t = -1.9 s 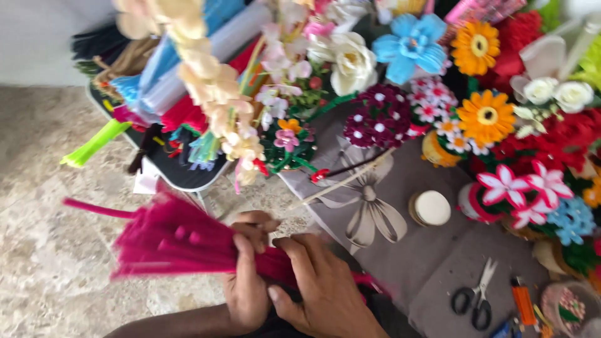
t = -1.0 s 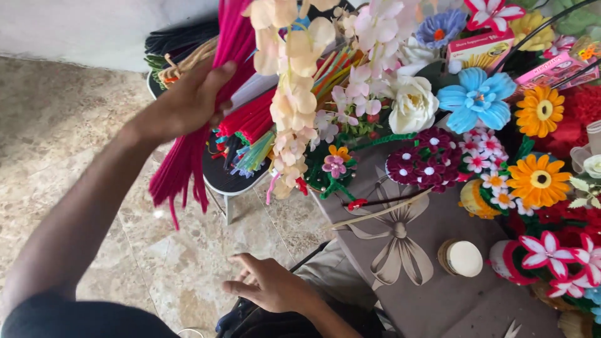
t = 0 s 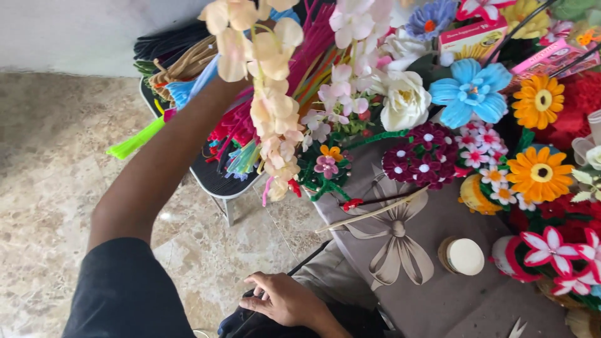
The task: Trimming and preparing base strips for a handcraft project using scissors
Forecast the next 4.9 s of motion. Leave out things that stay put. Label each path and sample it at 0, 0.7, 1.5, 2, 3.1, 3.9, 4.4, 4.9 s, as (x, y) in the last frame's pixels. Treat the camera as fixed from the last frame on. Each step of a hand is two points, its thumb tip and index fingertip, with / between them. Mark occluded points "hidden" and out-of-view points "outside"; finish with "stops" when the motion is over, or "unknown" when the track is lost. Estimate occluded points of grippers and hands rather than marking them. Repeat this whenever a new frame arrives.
large tan pipe cleaner bundle: (191, 61) (191, 61) (181, 40) (163, 42) (146, 62) (78, 91) (61, 154) (358, 315)
left hand: (288, 40)/(276, 23) (206, 65)/(193, 50) (208, 55)/(189, 44) (194, 56)/(168, 30) (150, 74)/(134, 60) (125, 111)/(108, 101) (166, 278)/(164, 271) (307, 320)/(335, 307)
right hand: (242, 304)/(244, 283) (237, 304)/(242, 285) (235, 289)/(239, 267) (244, 290)/(247, 264) (271, 281)/(274, 259) (268, 283)/(272, 260) (273, 287)/(274, 262) (449, 266)/(491, 251)

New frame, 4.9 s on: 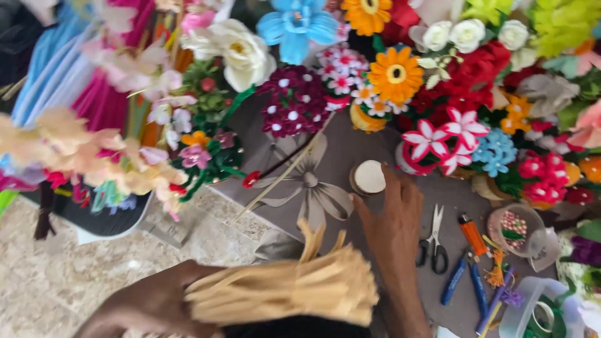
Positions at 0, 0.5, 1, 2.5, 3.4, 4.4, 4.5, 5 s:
large tan pipe cleaner bundle: (268, 293) (308, 214) (315, 199) (336, 211) (339, 198) stops
small paper cup with tan wrapping: (368, 177) (387, 193) (441, 202) (447, 200) stops
left hand: (228, 321)/(260, 291) (298, 249)/(295, 234) (313, 232)/(304, 230) (350, 198)/(349, 192) (347, 181)/(346, 175) (357, 180)/(351, 182) (355, 181)/(349, 184) (347, 182)/(335, 186)
right hand: (353, 197)/(379, 168) (376, 205)/(400, 173) (416, 211)/(462, 190) (356, 190)/(358, 196) (356, 182)/(354, 178) (351, 188)/(354, 194) stops

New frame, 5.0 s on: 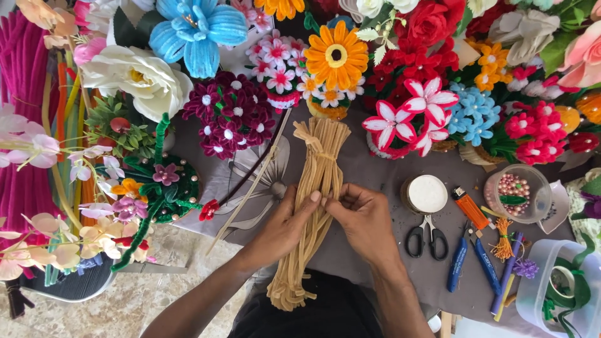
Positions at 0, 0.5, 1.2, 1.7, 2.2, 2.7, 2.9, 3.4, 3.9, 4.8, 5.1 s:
large tan pipe cleaner bundle: (308, 214) (306, 211) (305, 213) (304, 216) (304, 216) (303, 218) (302, 217) (303, 227) (306, 223) (317, 228) (320, 228)
small bunch of tan pipe cleaners: hidden hidden hidden hidden hidden hidden (327, 206) (359, 210) (400, 214) (398, 220) (442, 248)
left hand: (307, 197)/(304, 196) (323, 199)/(316, 189) (325, 211)/(315, 188) (323, 209)/(316, 190) (321, 207)/(315, 190) (317, 204)/(322, 193) (321, 201)/(324, 192) (322, 202)/(319, 206) (319, 204)/(326, 199) (332, 223)/(340, 207) (340, 219)/(337, 212)
right hand: (320, 199)/(321, 204) (324, 203)/(324, 201) (314, 198)/(321, 200) (320, 195)/(322, 199) (326, 192)/(320, 197) (332, 195)/(323, 216) (330, 202)/(324, 225) (360, 211)/(345, 231) (418, 201)/(391, 214) (399, 224)/(377, 248) (444, 259)/(413, 281)

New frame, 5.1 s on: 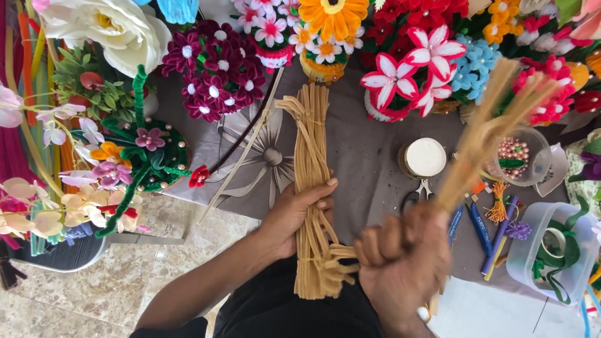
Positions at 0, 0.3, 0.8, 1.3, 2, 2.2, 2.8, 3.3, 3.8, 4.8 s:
large tan pipe cleaner bundle: (315, 192) (305, 192) (257, 234) (268, 202) (295, 181) (297, 181) (290, 193) (260, 213) outside hidden
small bunch of tan pipe cleaners: (441, 207) (493, 295) (367, 193) (326, 165) stops
single tan pipe cleaner: hidden hidden hidden hidden hidden hidden (322, 208) (376, 239) (379, 187) (354, 180)
left hand: (335, 183)/(332, 177) (330, 192)/(325, 186) (273, 270)/(270, 252) (272, 203)/(291, 209) (293, 184)/(311, 165) (303, 187)/(311, 164) (310, 211)/(313, 187) (278, 226)/(279, 209) outside unknown
right hand: (444, 217)/(411, 240) (565, 291)/(567, 313) (359, 199)/(368, 215) (319, 178)/(325, 170) (304, 206)/(305, 213) (304, 206)/(308, 214) (312, 227)/(316, 235) (390, 260)/(410, 283) (382, 206)/(383, 216) (341, 173)/(348, 154)

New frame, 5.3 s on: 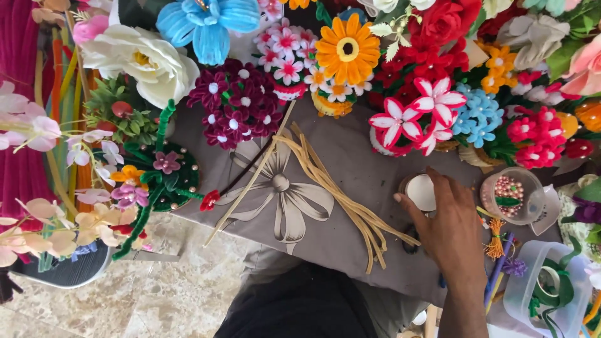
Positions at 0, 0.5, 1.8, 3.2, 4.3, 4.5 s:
small paper cup with tan wrapping: (420, 193) (365, 228) (318, 193) (374, 238) (397, 221) (384, 203)
single tan pipe cleaner: (362, 212) hidden (350, 196) (394, 282) (410, 283) (423, 275)
right hand: (400, 199)/(429, 169) (352, 246)/(374, 206) (336, 177)/(334, 167) (388, 262)/(385, 260) (416, 221)/(410, 220) (427, 220)/(424, 221)

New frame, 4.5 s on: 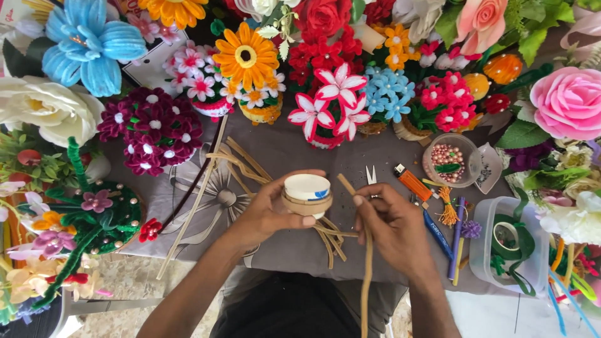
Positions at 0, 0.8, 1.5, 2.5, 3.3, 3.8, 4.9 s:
small paper cup with tan wrapping: (307, 195) (309, 173) (303, 165) stops
single tan pipe cleaner: (368, 258) (349, 247) (330, 240) (324, 248) stops
left hand: (315, 226)/(324, 179) (312, 197)/(318, 151) (309, 175)/(308, 141) (318, 177)/(310, 144) (319, 171)/(312, 143) (318, 172)/(313, 145) (319, 175)/(315, 147)
right hand: (356, 203)/(355, 205) (335, 186)/(332, 178) (319, 182)/(321, 177) (312, 185)/(312, 184) (312, 186)/(313, 185) (310, 186)/(311, 185) (310, 188)/(311, 190)

